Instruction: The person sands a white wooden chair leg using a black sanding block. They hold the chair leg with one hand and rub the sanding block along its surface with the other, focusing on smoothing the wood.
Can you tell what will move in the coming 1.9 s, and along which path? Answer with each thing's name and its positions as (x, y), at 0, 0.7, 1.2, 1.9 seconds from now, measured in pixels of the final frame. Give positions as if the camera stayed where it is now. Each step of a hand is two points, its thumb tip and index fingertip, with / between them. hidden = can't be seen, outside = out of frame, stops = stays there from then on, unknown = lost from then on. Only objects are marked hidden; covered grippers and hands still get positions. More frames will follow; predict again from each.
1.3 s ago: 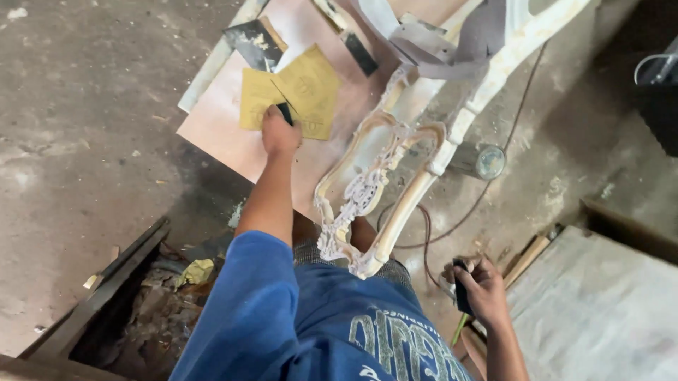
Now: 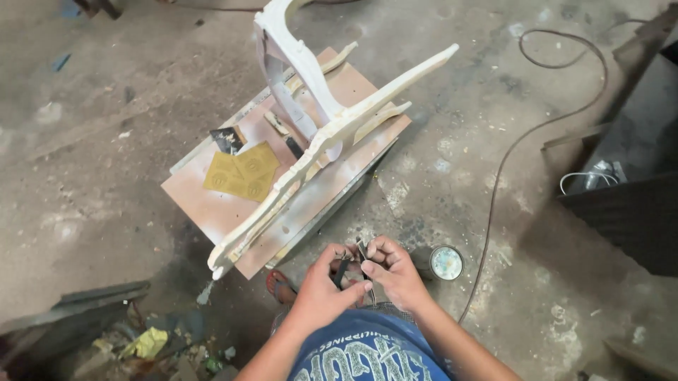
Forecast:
black sandpaper piece: (340, 272) (355, 263) (341, 242) (347, 251)
left hand: (369, 282)/(355, 254) (355, 260)/(357, 251) (333, 241)/(329, 224) (333, 239)/(335, 222)
right hand: (364, 262)/(372, 257) (368, 250)/(377, 243) (348, 259)/(358, 247) (349, 246)/(354, 232)

